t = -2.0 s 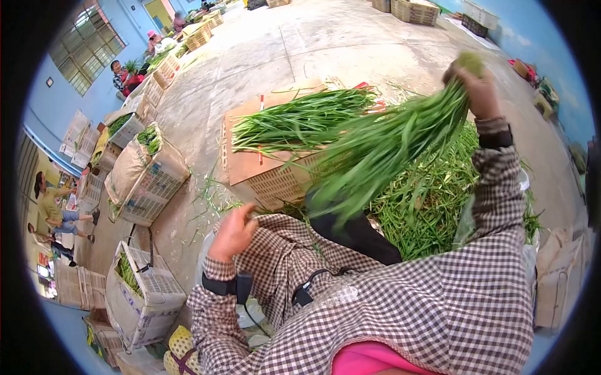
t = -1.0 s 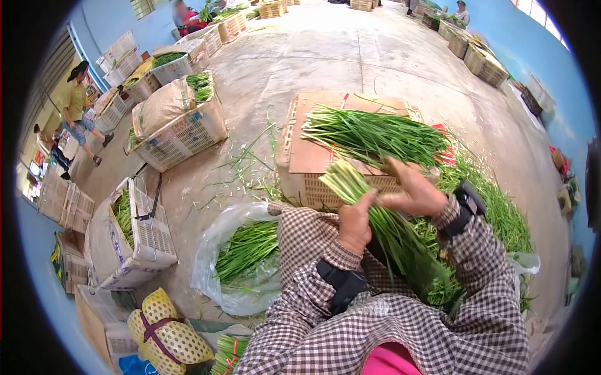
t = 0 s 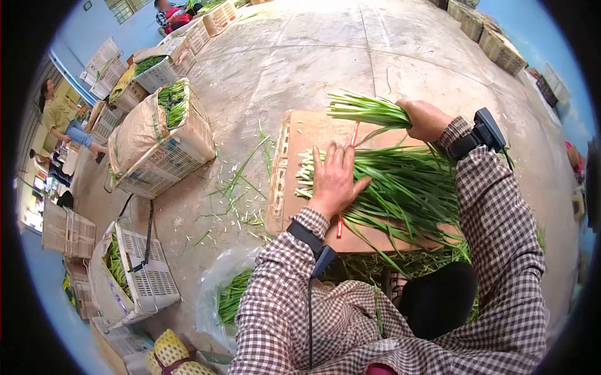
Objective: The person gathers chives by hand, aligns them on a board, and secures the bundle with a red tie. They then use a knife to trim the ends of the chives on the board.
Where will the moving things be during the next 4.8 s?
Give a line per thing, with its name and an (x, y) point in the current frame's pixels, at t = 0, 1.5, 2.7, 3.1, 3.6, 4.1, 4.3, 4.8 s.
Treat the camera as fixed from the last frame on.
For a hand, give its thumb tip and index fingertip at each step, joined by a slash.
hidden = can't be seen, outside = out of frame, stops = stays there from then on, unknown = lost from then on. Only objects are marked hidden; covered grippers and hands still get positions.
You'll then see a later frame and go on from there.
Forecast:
bunch of green chives: (399, 117) (395, 159) hidden hidden hidden hidden hidden hidden
large bundle of green chives: (390, 183) (382, 192) (375, 184) (379, 186) (393, 189) (396, 174) (387, 172) (375, 174)
left hand: (367, 179)/(349, 147) (372, 185)/(357, 144) (273, 239)/(268, 225) (345, 211)/(337, 154) (347, 180)/(349, 155) (318, 209)/(311, 157) (278, 248)/(255, 211) (224, 321)/(225, 320)
right hand: (412, 124)/(399, 112) (392, 171)/(371, 144) (362, 155)/(366, 134) (356, 163)/(366, 149) (359, 194)/(370, 152) (366, 201)/(363, 141) (365, 205)/(362, 142) (369, 188)/(363, 141)

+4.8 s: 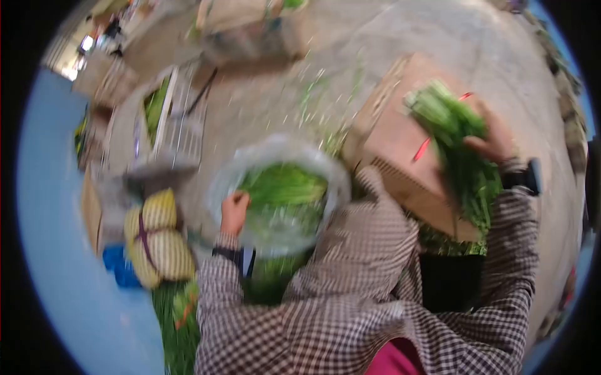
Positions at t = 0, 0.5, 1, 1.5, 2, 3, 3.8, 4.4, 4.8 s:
large bundle of green chives: (460, 141) (473, 143) stops
bunch of green chives: hidden hidden hidden hidden hidden (284, 198) (293, 191) (246, 203) (243, 238)
left hand: (247, 197)/(247, 198) (286, 207)/(283, 200) (316, 173)/(314, 160) (306, 201)/(309, 186) (310, 193)/(311, 188) (312, 198)/(312, 195) (291, 194)/(292, 186) (235, 189)/(237, 184) (227, 211)/(233, 208)
right hand: (469, 139)/(481, 102) (498, 205)/(503, 185) (468, 227)/(470, 216) (460, 224)/(461, 212) (457, 224)/(458, 213) (454, 225)/(454, 213) (455, 231)/(456, 219) (452, 238)/(451, 224) (282, 201)/(291, 180)

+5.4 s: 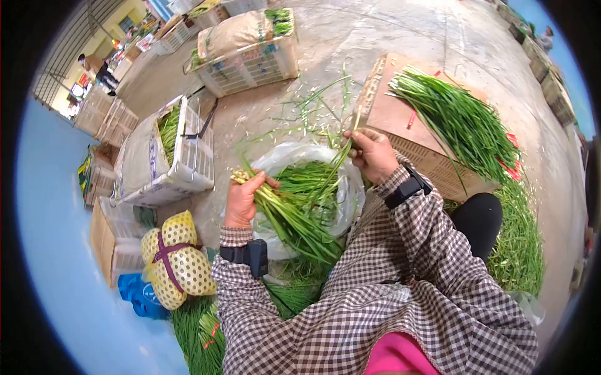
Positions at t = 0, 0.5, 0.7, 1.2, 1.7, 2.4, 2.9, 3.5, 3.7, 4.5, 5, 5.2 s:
bunch of green chives: (291, 220) (292, 222) (292, 229) (487, 255) (473, 245) (495, 187) (466, 182) (457, 194) (457, 222) (445, 236) (447, 238) (442, 240)
single chive stalk: (340, 159) (443, 153) (510, 187) hidden hidden hidden hidden hidden hidden hidden hidden hidden
left hand: (261, 175)/(263, 172) (246, 164)/(249, 164) (252, 163)/(253, 159) (550, 242)/(543, 219) (443, 280)/(453, 262) (501, 200)/(505, 172) (469, 193)/(474, 173) (449, 229)/(445, 216) (441, 263)/(440, 248) (421, 275)/(421, 270) (419, 281)/(423, 268) (412, 281)/(414, 269)
right hand: (352, 132)/(345, 135) (488, 128)/(485, 131) (551, 170)/(548, 165) (493, 241)/(497, 195) (507, 222)/(501, 217) (485, 240)/(489, 210) (491, 224)/(484, 218) (507, 240)/(506, 234) (517, 227)/(516, 221) (499, 231)/(504, 203) (490, 214)/(499, 196) (515, 220)/(511, 214)

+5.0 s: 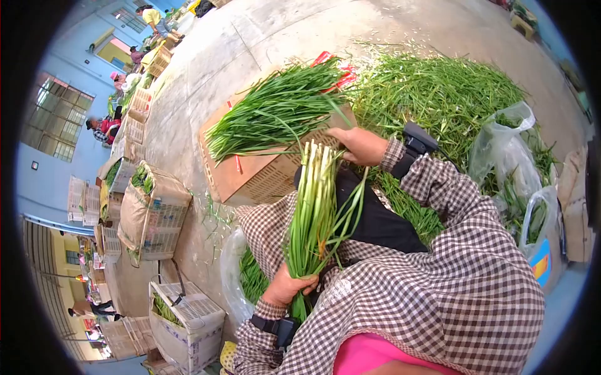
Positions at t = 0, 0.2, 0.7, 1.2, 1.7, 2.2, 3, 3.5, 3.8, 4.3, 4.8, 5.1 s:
bunch of green chives: (311, 223) (311, 228) (317, 214) (299, 216) (319, 206) (327, 215) (321, 220) (318, 216) (317, 218) (314, 218) stops
left hand: (319, 276)/(319, 261) (316, 280)/(315, 268) (307, 270)/(298, 244) (308, 270)/(295, 249) (310, 270)/(314, 248) (314, 256)/(333, 251) (305, 250)/(330, 249) (303, 249)/(326, 248) (299, 257)/(325, 250) (307, 264)/(324, 252) (306, 264)/(320, 250) (305, 264)/(319, 252)
right hand: (338, 152)/(325, 133) (376, 113)/(368, 115) (325, 135)/(332, 138) (415, 120)/(426, 117) (337, 149)/(331, 146) (370, 153)/(369, 156) (341, 166)/(337, 161) (344, 203)/(343, 199) (340, 216)/(338, 212) (445, 95)/(438, 99) (339, 198)/(339, 193) (412, 128)/(406, 133)

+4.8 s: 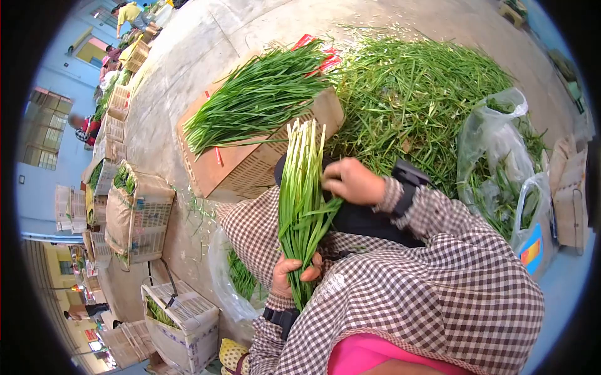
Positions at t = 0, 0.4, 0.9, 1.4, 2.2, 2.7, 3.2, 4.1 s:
left hand: (296, 260)/(310, 244) (294, 260)/(308, 247) (295, 261)/(308, 246) (291, 267)/(301, 249) (283, 258)/(302, 252) (282, 261)/(304, 250) (288, 258)/(307, 250) (308, 268)/(311, 251)
right hand: (327, 188)/(326, 183) (404, 112)/(397, 117) (431, 119)/(435, 116) (324, 144)/(315, 136) (379, 107)/(384, 99) (399, 85)/(401, 86) (316, 153)/(315, 156) (337, 143)/(333, 135)

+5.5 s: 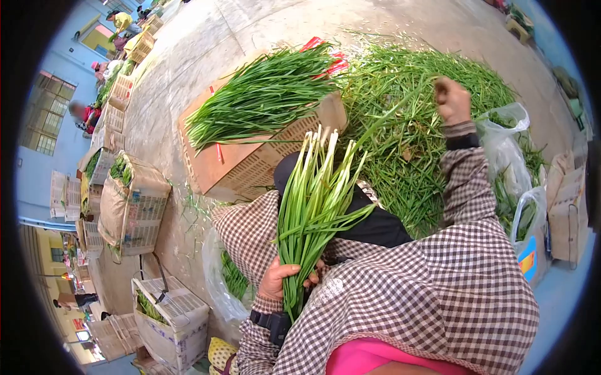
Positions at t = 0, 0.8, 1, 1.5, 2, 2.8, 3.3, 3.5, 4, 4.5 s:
bunch of green chives: (309, 214) (300, 217) (301, 217) (308, 214) (314, 218) (288, 213) (296, 217) (295, 216) (293, 219) (287, 219)
left hand: (297, 265)/(310, 247) (300, 266)/(310, 248) (299, 266)/(309, 247) (314, 267)/(312, 251) (312, 270)/(309, 249) (257, 254)/(270, 227) (269, 252)/(284, 227) (268, 254)/(282, 228) (269, 249)/(285, 228) (263, 247)/(277, 227)
right hand: (438, 78)/(433, 76) (325, 203)/(323, 201) (353, 215)/(345, 214) (313, 141)/(313, 143) (413, 76)/(414, 76) (363, 160)/(356, 160) (349, 176)/(344, 165) (360, 166)/(358, 162) (366, 110)/(357, 98) (343, 138)/(336, 136)

